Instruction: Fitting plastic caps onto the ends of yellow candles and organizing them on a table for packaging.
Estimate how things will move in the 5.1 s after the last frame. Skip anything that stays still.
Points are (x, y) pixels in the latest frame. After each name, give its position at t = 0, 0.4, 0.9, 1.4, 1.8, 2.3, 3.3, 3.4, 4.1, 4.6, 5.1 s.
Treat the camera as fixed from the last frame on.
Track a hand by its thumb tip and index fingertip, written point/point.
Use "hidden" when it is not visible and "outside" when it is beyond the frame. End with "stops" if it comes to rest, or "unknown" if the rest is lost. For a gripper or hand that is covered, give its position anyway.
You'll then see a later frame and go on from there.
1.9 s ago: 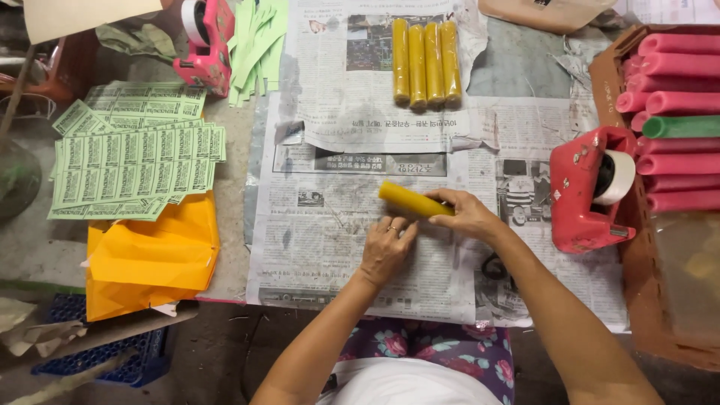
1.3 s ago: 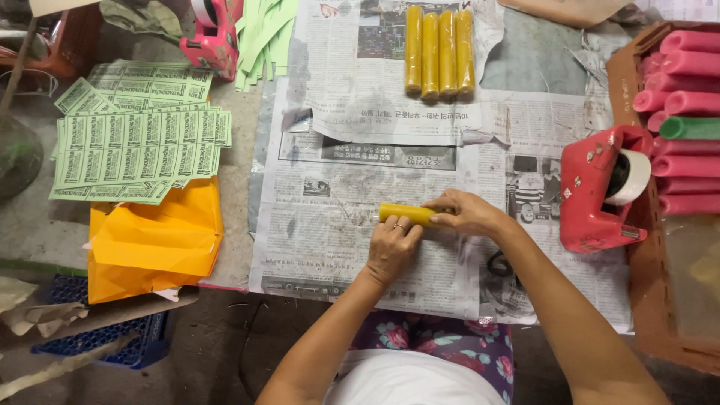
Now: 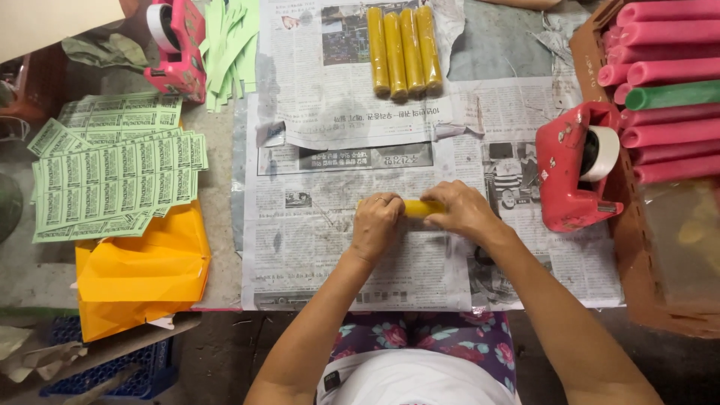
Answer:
yellow candle: (414, 208) (414, 209) (415, 211) (413, 208) (411, 209) (408, 207) (399, 204) (398, 205) (397, 209) (397, 210) (413, 205)
clear plastic wrapping sheet: (409, 206) (411, 206) (415, 209) (414, 205) (412, 207) (408, 204) (399, 202) (398, 203) (397, 197) (397, 205) (413, 205)
left hand: (402, 212)/(399, 213) (399, 217)/(400, 205) (399, 214)/(401, 206) (399, 213)/(400, 203) (397, 217)/(398, 206) (395, 209)/(398, 200) (397, 208)/(400, 197) (396, 208)/(399, 198) (402, 190)/(400, 166) (406, 196)/(405, 191) (401, 216)/(409, 182)
right hand: (427, 224)/(423, 201) (428, 220)/(425, 201) (621, 205)/(633, 188) (618, 215)/(643, 192) (579, 234)/(610, 215) (434, 225)/(453, 186) (404, 211)/(401, 193) (404, 216)/(399, 193) (410, 217)/(406, 207) (408, 212)/(407, 207) (418, 211)/(423, 185)

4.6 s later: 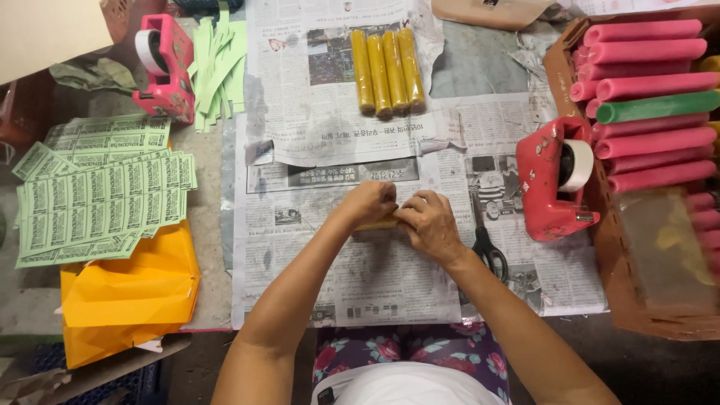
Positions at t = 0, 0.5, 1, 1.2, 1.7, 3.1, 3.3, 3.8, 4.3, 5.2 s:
yellow candle: (388, 220) (403, 215) (405, 214) (404, 213) (409, 205) (405, 202) (395, 206) (395, 206) (397, 202) (414, 170)
clear plastic wrapping sheet: (388, 216) (403, 215) (405, 214) (404, 213) (409, 205) (405, 202) (395, 206) (395, 206) (397, 202) hidden
left hand: (396, 207)/(395, 202) (393, 227)/(398, 193) (397, 224)/(401, 207) (392, 221)/(399, 208) (388, 212)/(395, 204) (389, 216)/(395, 207) (391, 223)/(398, 212) (390, 221)/(398, 211) (377, 223)/(396, 199) (422, 177)/(412, 149)
right hand: (398, 223)/(398, 217) (408, 221)/(412, 195) (408, 222)/(412, 215) (407, 217)/(405, 206) (602, 208)/(610, 193) (450, 227)/(465, 201) (403, 203)/(422, 174) (402, 202)/(429, 173) (409, 211)/(423, 170) (597, 208)/(619, 189)

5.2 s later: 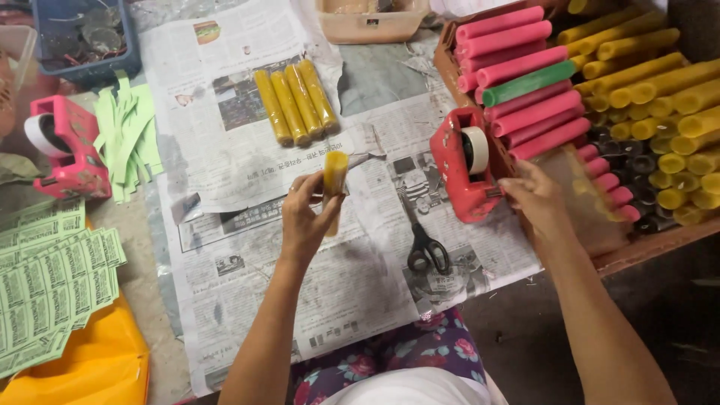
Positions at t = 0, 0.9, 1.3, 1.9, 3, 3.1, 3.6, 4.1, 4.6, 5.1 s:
yellow candle: (333, 191) (321, 206) (319, 208) (313, 209) (332, 220) (334, 222) (321, 219) (323, 214) stops
left hand: (342, 195)/(326, 173) (332, 204)/(309, 186) (327, 199)/(309, 179) (331, 212)/(307, 173) (344, 226)/(314, 187) (343, 229)/(311, 188) (337, 223)/(322, 199) (337, 217)/(320, 198) (334, 211)/(306, 187) (343, 200)/(318, 185)
right hand: (505, 184)/(519, 162) (469, 220)/(486, 207) (418, 224)/(432, 190) (333, 172)/(325, 149) (322, 197)/(320, 162) (322, 200)/(315, 173) (430, 178)/(430, 147) (486, 179)/(501, 149) (490, 208)/(509, 189) (433, 235)/(455, 197)

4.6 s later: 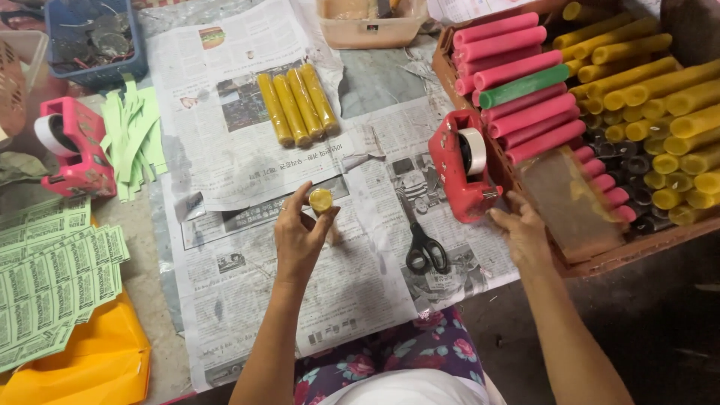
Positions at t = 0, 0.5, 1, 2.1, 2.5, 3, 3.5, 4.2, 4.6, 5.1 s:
yellow candle: (325, 214) (324, 209) (320, 205) (334, 216) (334, 220) (355, 194) (345, 192) (341, 195) stops
left hand: (336, 209)/(309, 185) (345, 199)/(321, 185) (344, 201)/(319, 170) (348, 223)/(323, 182) (342, 229)/(337, 206) (323, 253)/(315, 210) (358, 188)/(336, 170) (353, 195)/(332, 176) (349, 192)/(329, 172) (347, 191)/(328, 165)
right hand: (489, 208)/(508, 191) (433, 233)/(454, 196) (338, 177)/(334, 150) (319, 184)/(322, 155) (354, 196)/(355, 186) (351, 207)/(354, 180) (362, 209)/(368, 172) (491, 175)/(508, 145) (485, 207)/(501, 196) (422, 202)/(423, 174)

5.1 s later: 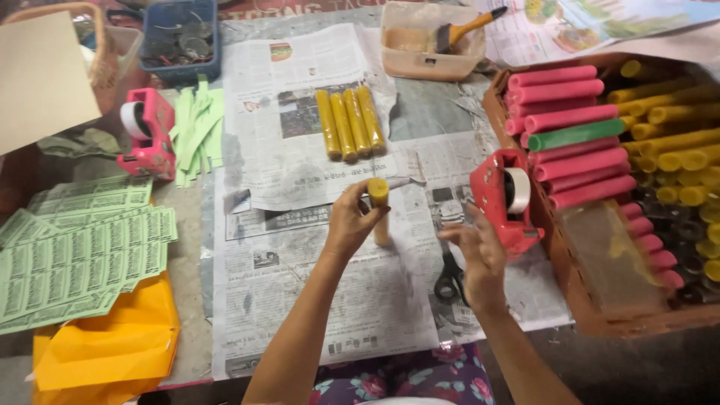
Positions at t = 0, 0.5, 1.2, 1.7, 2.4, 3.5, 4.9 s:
yellow candle: (380, 209) (373, 208) (378, 214) (388, 221) (385, 218) (380, 214) (401, 213)
left hand: (389, 210)/(375, 182) (382, 210)/(370, 171) (393, 209)/(387, 187) (403, 229)/(384, 192) (400, 223)/(384, 200) (399, 210)/(375, 199) (410, 223)/(404, 203)
right hand: (465, 232)/(469, 205) (405, 175)/(395, 155) (382, 194)/(395, 153) (384, 199)/(397, 158) (542, 216)/(570, 195) (512, 269)/(535, 260) (393, 188)/(396, 161)

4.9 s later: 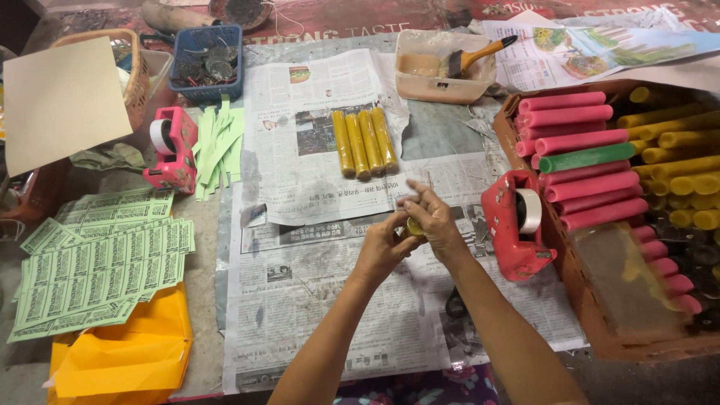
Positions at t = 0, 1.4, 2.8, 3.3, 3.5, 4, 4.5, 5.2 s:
yellow candle: (414, 230) (341, 146) stops
yellow candle: hidden outside outside (410, 272) (379, 270) (380, 273) (381, 274) (372, 273)
clear plastic wrapping sheet: hidden hidden hidden (634, 280) (626, 282) (630, 280) (632, 278) (637, 245)
left hand: (423, 240)/(417, 220) (335, 193)/(320, 172) (401, 267)/(393, 236) (417, 294)/(406, 267) (392, 297)/(380, 276) (392, 300)/(381, 276) (392, 301)/(382, 278) (383, 299)/(372, 279)
right hand: (407, 205)/(410, 180) outside outside (633, 258)/(639, 247) (635, 278)/(654, 275) (657, 279)/(663, 274) (679, 266)/(665, 261) (699, 227)/(688, 221)

